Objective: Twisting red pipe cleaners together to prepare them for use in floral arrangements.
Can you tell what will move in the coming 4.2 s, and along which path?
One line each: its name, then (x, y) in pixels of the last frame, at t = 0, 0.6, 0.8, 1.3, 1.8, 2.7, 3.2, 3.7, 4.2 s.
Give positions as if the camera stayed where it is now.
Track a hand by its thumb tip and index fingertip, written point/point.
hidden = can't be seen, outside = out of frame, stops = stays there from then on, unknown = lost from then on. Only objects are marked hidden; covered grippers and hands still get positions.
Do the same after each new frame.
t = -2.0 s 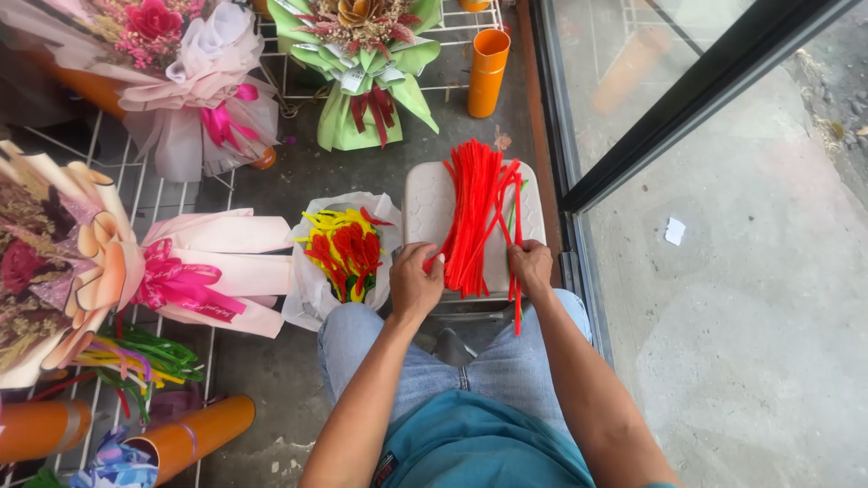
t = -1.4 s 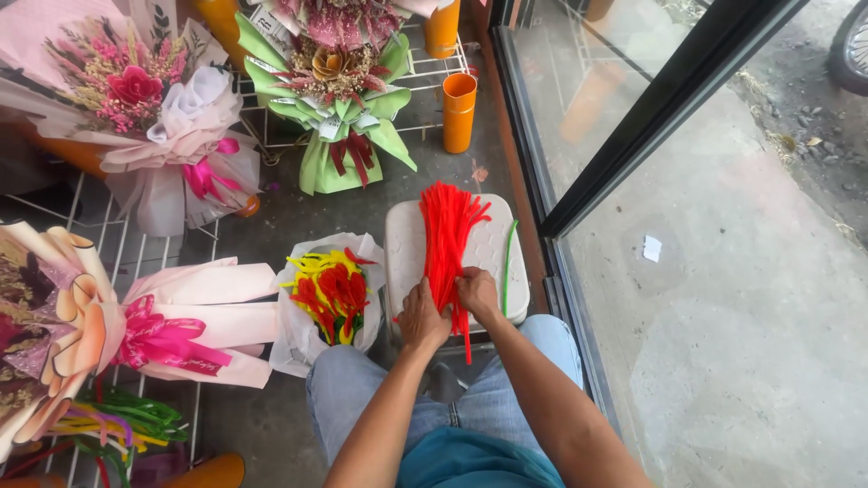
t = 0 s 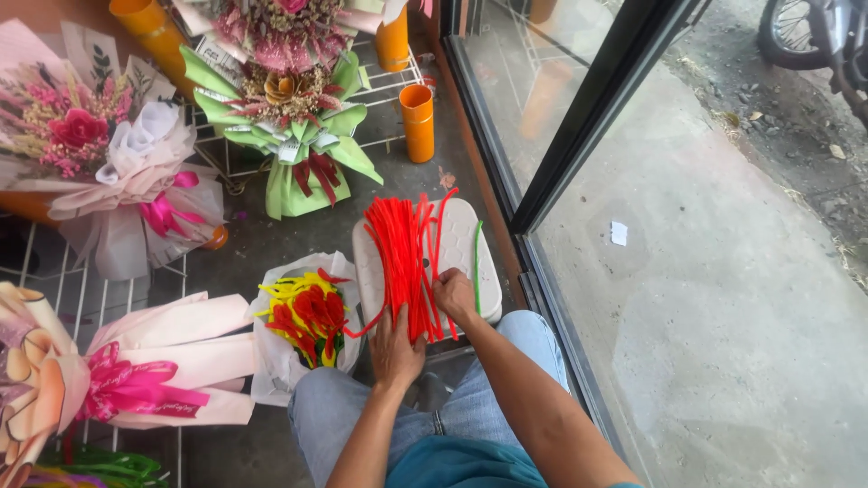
small bunch of red pipe cleaners: (438, 264) (437, 262) (441, 265) (469, 272) (442, 331) (440, 335) (432, 340) (438, 317) (425, 324)
left hand: (423, 334)/(405, 302) (419, 317)/(385, 294) (432, 318)/(405, 297) (427, 322)/(396, 295) (412, 322)/(417, 337) (448, 363)/(442, 376) (430, 339)/(436, 344) (447, 354)/(450, 361) (436, 354)/(440, 358)
right hand: (432, 279)/(436, 279) (426, 280)/(437, 282) (435, 283)/(438, 284) (450, 281)/(450, 282) (438, 326)/(425, 334) (433, 326)/(432, 342) (438, 376)/(441, 353) (443, 368)/(453, 363) (442, 376)/(446, 343)

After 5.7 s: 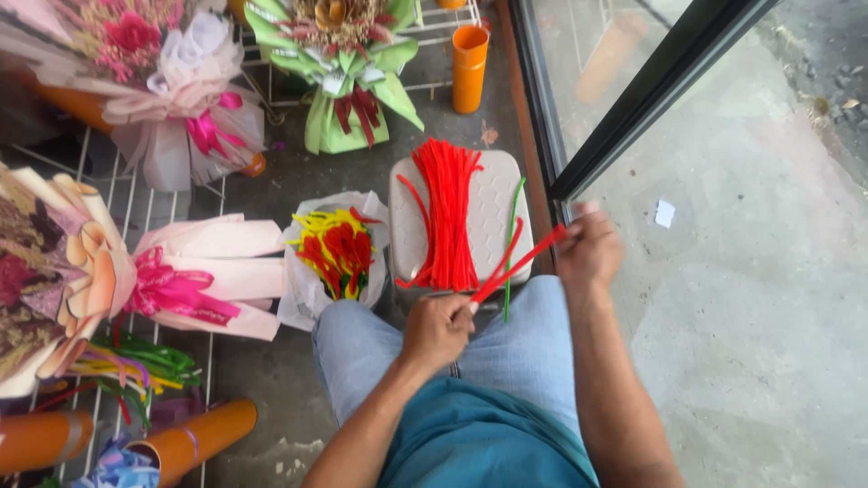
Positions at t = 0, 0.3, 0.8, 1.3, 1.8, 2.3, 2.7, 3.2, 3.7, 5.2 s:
small bunch of red pipe cleaners: (513, 268) (475, 296) (477, 291) (485, 285) (464, 283) (461, 279) (468, 270) (474, 270) (469, 282) (469, 286)
left hand: (471, 311)/(478, 319) (469, 302)/(466, 307) (470, 295)/(463, 304) (484, 285)/(490, 303) (466, 275)/(464, 292) (469, 249)/(471, 270) (478, 253)/(481, 275) (456, 253)/(454, 241) (447, 266)/(452, 259) (441, 264)/(445, 269)
right hand: (592, 209)/(581, 209) (477, 295)/(474, 272) (482, 294)/(477, 293) (488, 254)/(474, 259) (468, 267)/(462, 258) (465, 284)/(463, 290) (466, 280)/(457, 289) (492, 292)/(488, 302) (490, 298)/(484, 306) (504, 302)/(494, 317)

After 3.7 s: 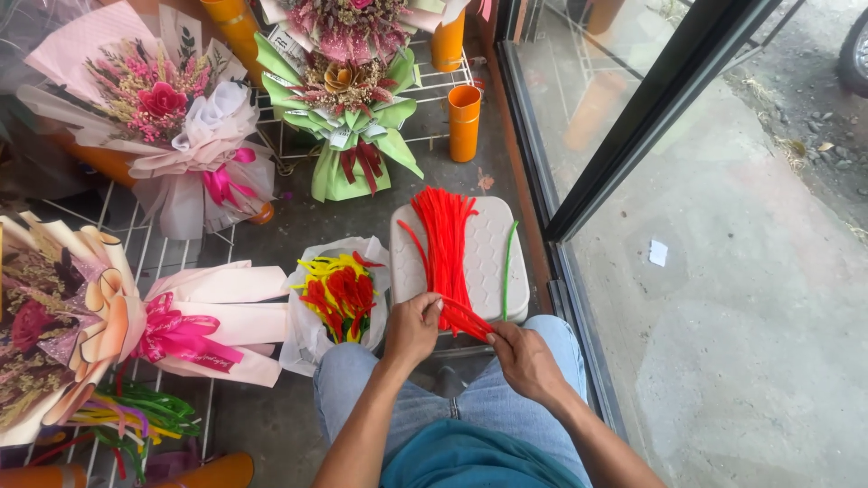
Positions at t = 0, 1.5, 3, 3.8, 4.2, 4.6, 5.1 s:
small bunch of red pipe cleaners: (464, 319) (463, 321) (460, 349) (469, 338) (468, 335) (474, 339) (455, 343)
left hand: (443, 304)/(447, 297) (435, 301)/(439, 305) (456, 344)/(437, 354) (463, 316)/(460, 309) (457, 320)/(450, 301) (463, 314)/(459, 311) (439, 305)/(435, 303)
right hand: (484, 333)/(479, 341) (497, 336)/(489, 352) (465, 356)/(460, 378) (466, 317)/(458, 312) (463, 316)/(458, 308) (465, 322)/(462, 315) (523, 289)/(521, 290)

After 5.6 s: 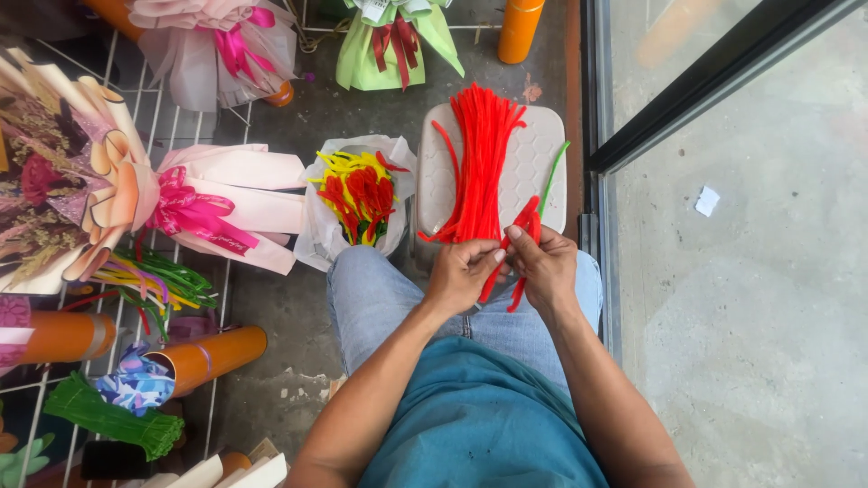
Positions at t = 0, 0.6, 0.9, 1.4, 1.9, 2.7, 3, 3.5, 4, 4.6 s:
small bunch of red pipe cleaners: (515, 244) (508, 244) (503, 255) (503, 256) (495, 253) (496, 258) (497, 271) (496, 281) (510, 286) (498, 275)
left hand: (506, 255)/(508, 249) (481, 248)/(482, 256) (487, 252)/(477, 263) (492, 248)/(496, 247) (490, 233)/(488, 234) (485, 257)/(482, 254) (490, 257)/(491, 263) (488, 266)/(484, 273) (500, 267)/(497, 273) (474, 242)/(488, 241)
right hand: (510, 227)/(509, 239) (521, 235)/(522, 220) (511, 262)/(507, 259) (503, 227)/(502, 239) (497, 230)/(482, 250) (504, 269)/(508, 293) (507, 277)/(504, 238) (502, 280)/(497, 280) (489, 280)/(491, 308) (481, 276)/(474, 293)

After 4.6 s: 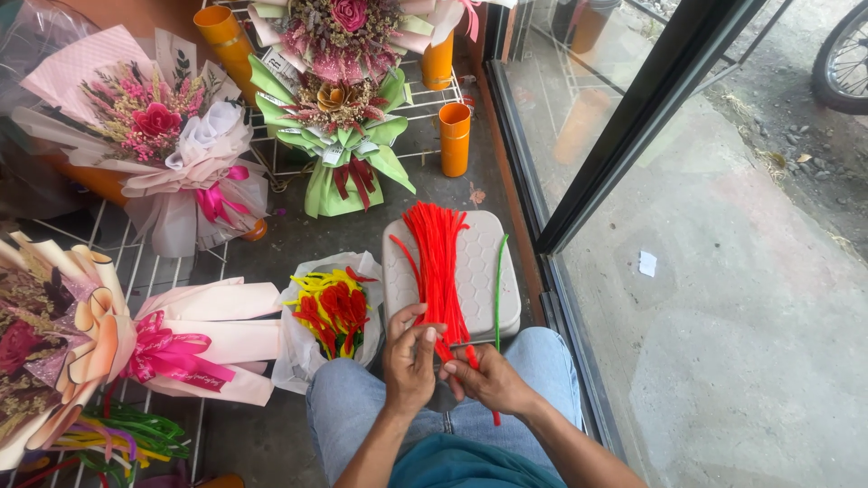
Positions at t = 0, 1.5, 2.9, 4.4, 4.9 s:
small bunch of red pipe cleaners: (458, 358) (466, 327) (478, 339) (472, 336) (469, 340)
left hand: (429, 331)/(444, 328) (464, 337)/(471, 340) (465, 381)/(452, 409) (466, 351)/(461, 346) (472, 355)/(472, 342)
right hand: (445, 362)/(441, 380) (464, 321)/(464, 324) (478, 321)/(477, 333) (475, 320)/(474, 330) (474, 319)/(472, 328)

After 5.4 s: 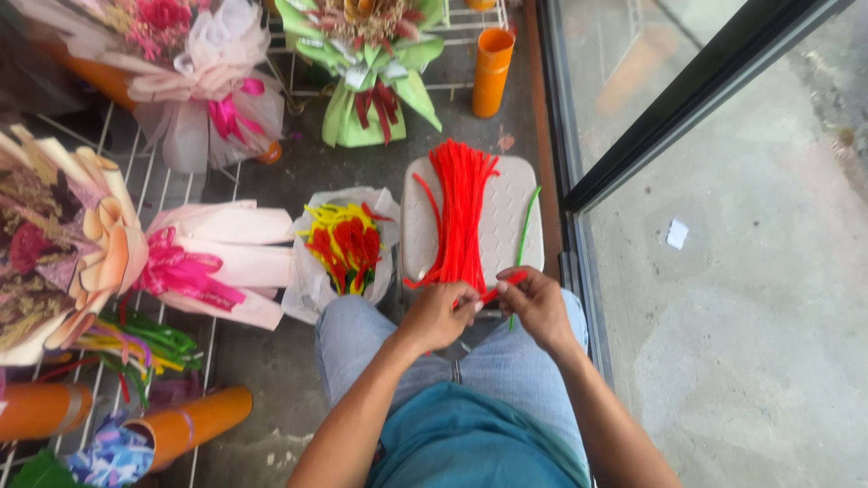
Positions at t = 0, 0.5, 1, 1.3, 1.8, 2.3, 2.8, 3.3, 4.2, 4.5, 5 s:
small bunch of red pipe cleaners: (494, 291) (479, 305) (478, 306) (486, 297) (474, 304) (479, 311) (472, 310) (476, 313) (478, 346) (476, 348) (431, 307)
left hand: (476, 308)/(479, 305) (472, 315)/(472, 313) (468, 310)/(467, 318) (480, 307)/(482, 316) (483, 300)/(484, 303) (480, 287)/(477, 289) (468, 305)/(469, 314) (468, 306)/(472, 313) (484, 338)/(475, 348) (478, 335)/(463, 349) (432, 290)/(436, 302)
right hand: (498, 284)/(499, 278) (485, 307)/(479, 303) (482, 311)/(484, 317) (492, 283)/(486, 282) (484, 273)/(474, 270) (487, 288)/(473, 306) (486, 314)/(494, 336) (489, 316)/(493, 334) (474, 345)/(496, 364) (474, 347)/(491, 371) (458, 315)/(455, 318)

